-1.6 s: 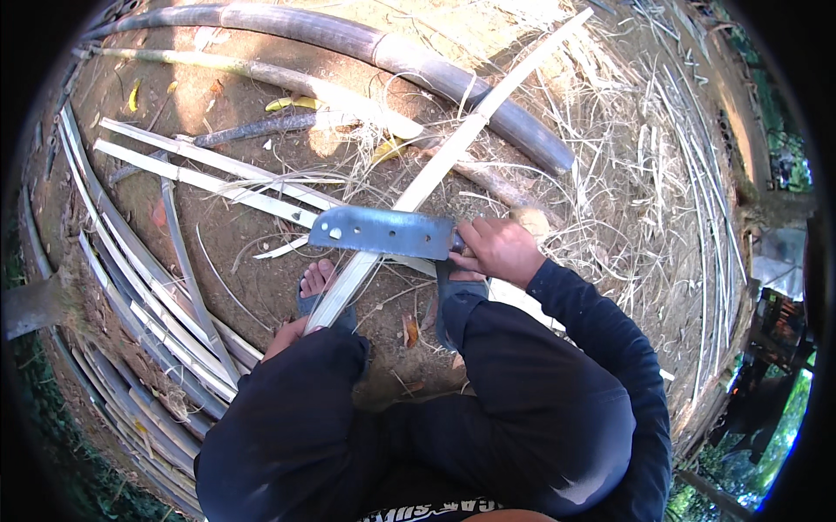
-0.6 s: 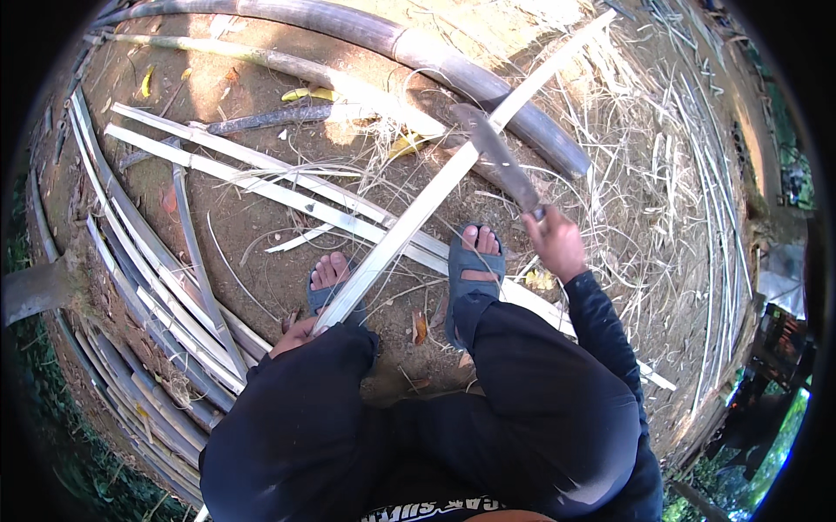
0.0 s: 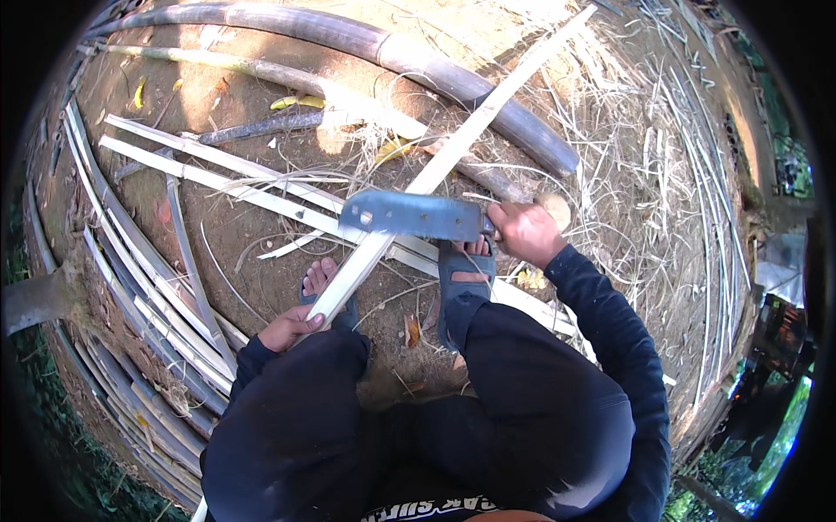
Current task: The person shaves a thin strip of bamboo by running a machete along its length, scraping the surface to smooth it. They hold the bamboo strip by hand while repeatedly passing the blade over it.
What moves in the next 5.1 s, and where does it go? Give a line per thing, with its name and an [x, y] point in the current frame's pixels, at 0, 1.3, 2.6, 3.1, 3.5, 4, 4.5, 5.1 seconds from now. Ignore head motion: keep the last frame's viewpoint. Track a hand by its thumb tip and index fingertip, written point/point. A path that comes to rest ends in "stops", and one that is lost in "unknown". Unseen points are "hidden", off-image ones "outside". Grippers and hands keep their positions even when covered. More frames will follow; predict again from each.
machete with holes in the blade: [438, 218] [451, 257] hidden hidden hidden hidden hidden [477, 237]
long thin bamboo strip: [431, 176] [435, 177] [422, 152] [414, 145] [431, 154] [444, 140] [441, 148] [443, 148]
left hand: [318, 317]/[334, 314] [319, 320]/[329, 321] [294, 336]/[282, 323] [283, 328]/[280, 321] [330, 289]/[315, 284] [361, 252]/[337, 252] [350, 262]/[346, 270] [356, 267]/[348, 266]
right hand: [504, 215]/[507, 204] [492, 299]/[502, 283] unknown

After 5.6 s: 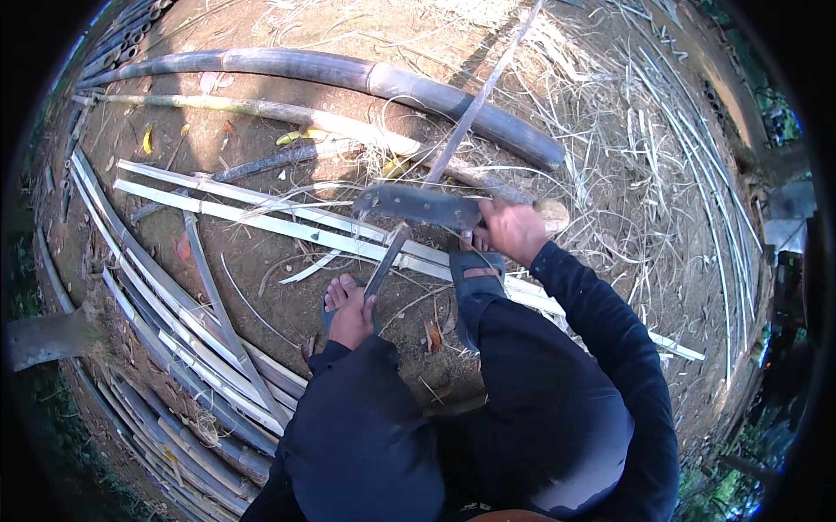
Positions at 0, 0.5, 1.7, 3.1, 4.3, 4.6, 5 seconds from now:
machete with holes in the blade: [439, 209] [467, 140] [518, 118] [539, 162] [423, 221] [428, 217] [428, 228]
long thin bamboo strip: [434, 176] [423, 190] [432, 189] [443, 189] [403, 189] [423, 183] [434, 183]
left hand: [374, 301]/[358, 281] [346, 326]/[353, 315] [307, 370]/[306, 375] [337, 319]/[326, 312] [277, 377]/[267, 363] [344, 274]/[328, 265] [373, 272]/[366, 287]
right hand: [474, 233]/[488, 215] [493, 178]/[509, 168] [532, 146]/[546, 145] [539, 173]/[548, 184] [463, 251]/[479, 237] [454, 249]/[471, 238] [465, 257]/[480, 240]

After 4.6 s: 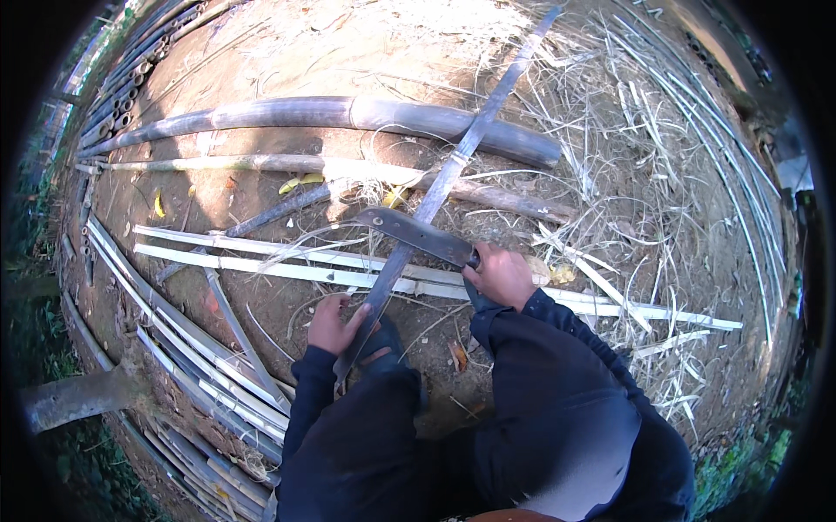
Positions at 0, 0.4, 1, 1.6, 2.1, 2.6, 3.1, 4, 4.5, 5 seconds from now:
machete with holes in the blade: [436, 243] [437, 254] [453, 213] [524, 114] [559, 113] [496, 253] [497, 256] [434, 250] [409, 290] [431, 259]
long thin bamboo strip: [427, 209] [438, 206] [427, 233] [442, 219] [448, 213] [419, 164] [409, 212] [435, 217] [433, 215] [430, 211]
left hand: [364, 310]/[348, 303] [392, 303]/[388, 318] [356, 378]/[351, 376] [379, 355]/[357, 332] [382, 339]/[362, 313] [399, 258]/[374, 229] [341, 376]/[315, 374] [387, 327]/[391, 331] [399, 324]/[403, 341] [385, 347]/[385, 368]
right hand: [467, 270]/[482, 256] [478, 277]/[490, 258] [502, 215]/[510, 197] [537, 146]/[552, 144] [555, 128]/[569, 141] [515, 285]/[526, 284] [516, 290]/[527, 288] [474, 278]/[483, 252] [459, 299]/[463, 277] [482, 242]/[487, 226]

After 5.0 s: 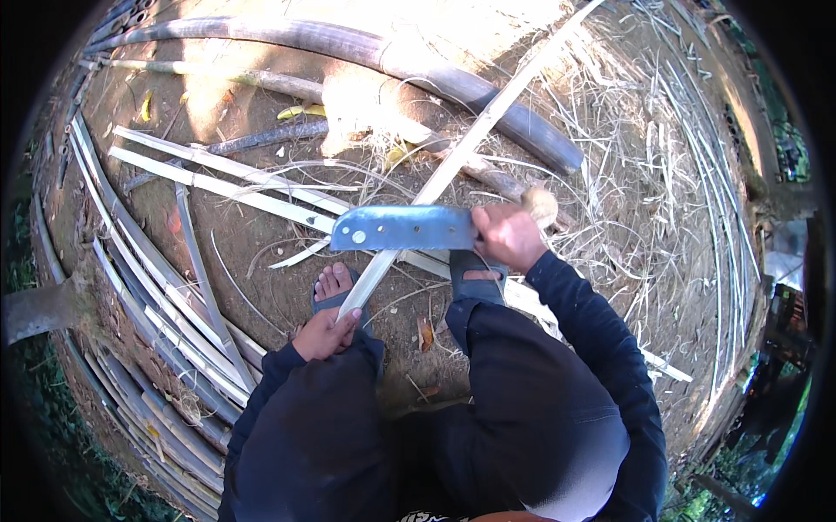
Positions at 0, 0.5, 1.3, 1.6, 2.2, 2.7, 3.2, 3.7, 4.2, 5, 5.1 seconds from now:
machete with holes in the blade: [426, 228] [486, 141] [492, 146] [445, 198] [456, 178] [446, 168] [447, 167] [447, 166] [435, 181] [484, 160] [496, 162]
long thin bamboo strip: [441, 179] [438, 188] [444, 185] [444, 175] [437, 201] [387, 235] [387, 235] [387, 235] [412, 203] [430, 184] [434, 182]
left hand: [355, 309]/[349, 331] [349, 313]/[356, 330] [345, 314]/[343, 335] [333, 328]/[333, 348] [343, 317]/[345, 336] [266, 247]/[306, 239] [258, 240]/[305, 220] [294, 251]/[316, 233] [354, 267]/[340, 264] [340, 272]/[332, 278] [341, 271]/[333, 275]
right hand: [484, 225]/[494, 211] [501, 182]/[519, 180] [511, 182]/[531, 184] [490, 217]/[502, 202] [485, 215]/[503, 207] [469, 207]/[487, 200] [471, 205]/[486, 200] [470, 206]/[485, 202] [466, 216]/[483, 206] [508, 202]/[526, 196] [525, 191]/[540, 184]

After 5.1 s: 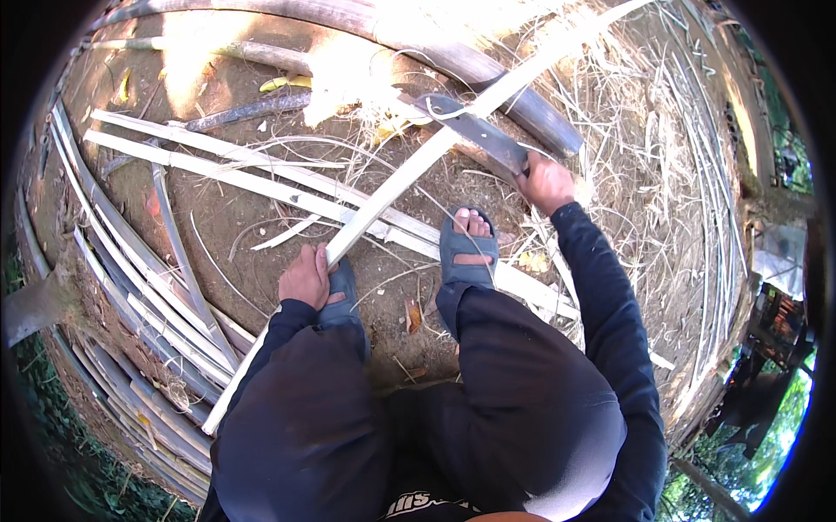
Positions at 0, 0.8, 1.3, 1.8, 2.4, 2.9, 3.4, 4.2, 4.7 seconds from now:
machete with holes in the blade: [487, 138] [461, 137] [445, 159] [438, 186] [532, 115] [514, 115] stops
long thin bamboo strip: [422, 159] [420, 155] [410, 166] [434, 153] [434, 156] [327, 209] stops
left hand: [323, 252]/[315, 256] [325, 244]/[315, 252] [326, 242]/[316, 250] [332, 239]/[322, 246] [319, 249]/[309, 255] [239, 228]/[274, 208] [225, 208]/[284, 171] [241, 213]/[286, 184] [255, 224]/[283, 187]
right hand: [516, 171]/[533, 164] [487, 179]/[503, 177] [478, 191]/[492, 187] [487, 195]/[495, 183] [549, 151]/[564, 153] [517, 162]/[535, 168] stops

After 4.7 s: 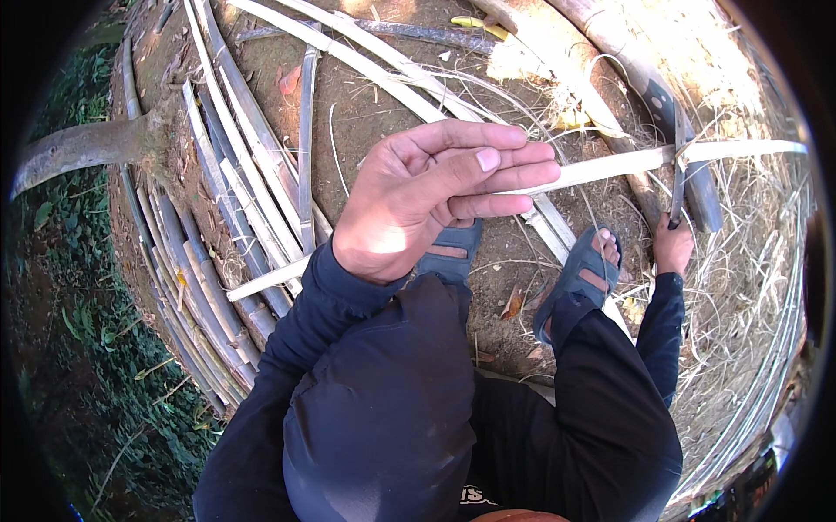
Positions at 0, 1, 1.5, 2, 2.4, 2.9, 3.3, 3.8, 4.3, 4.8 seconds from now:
left hand: [482, 148]/[519, 128] [483, 175]/[523, 102] [488, 174]/[522, 100] [390, 118]/[513, 78] [378, 103]/[508, 79] [462, 138]/[512, 92] [462, 141]/[512, 94] [476, 153]/[505, 86] [469, 163]/[500, 85] [510, 147]/[503, 143]

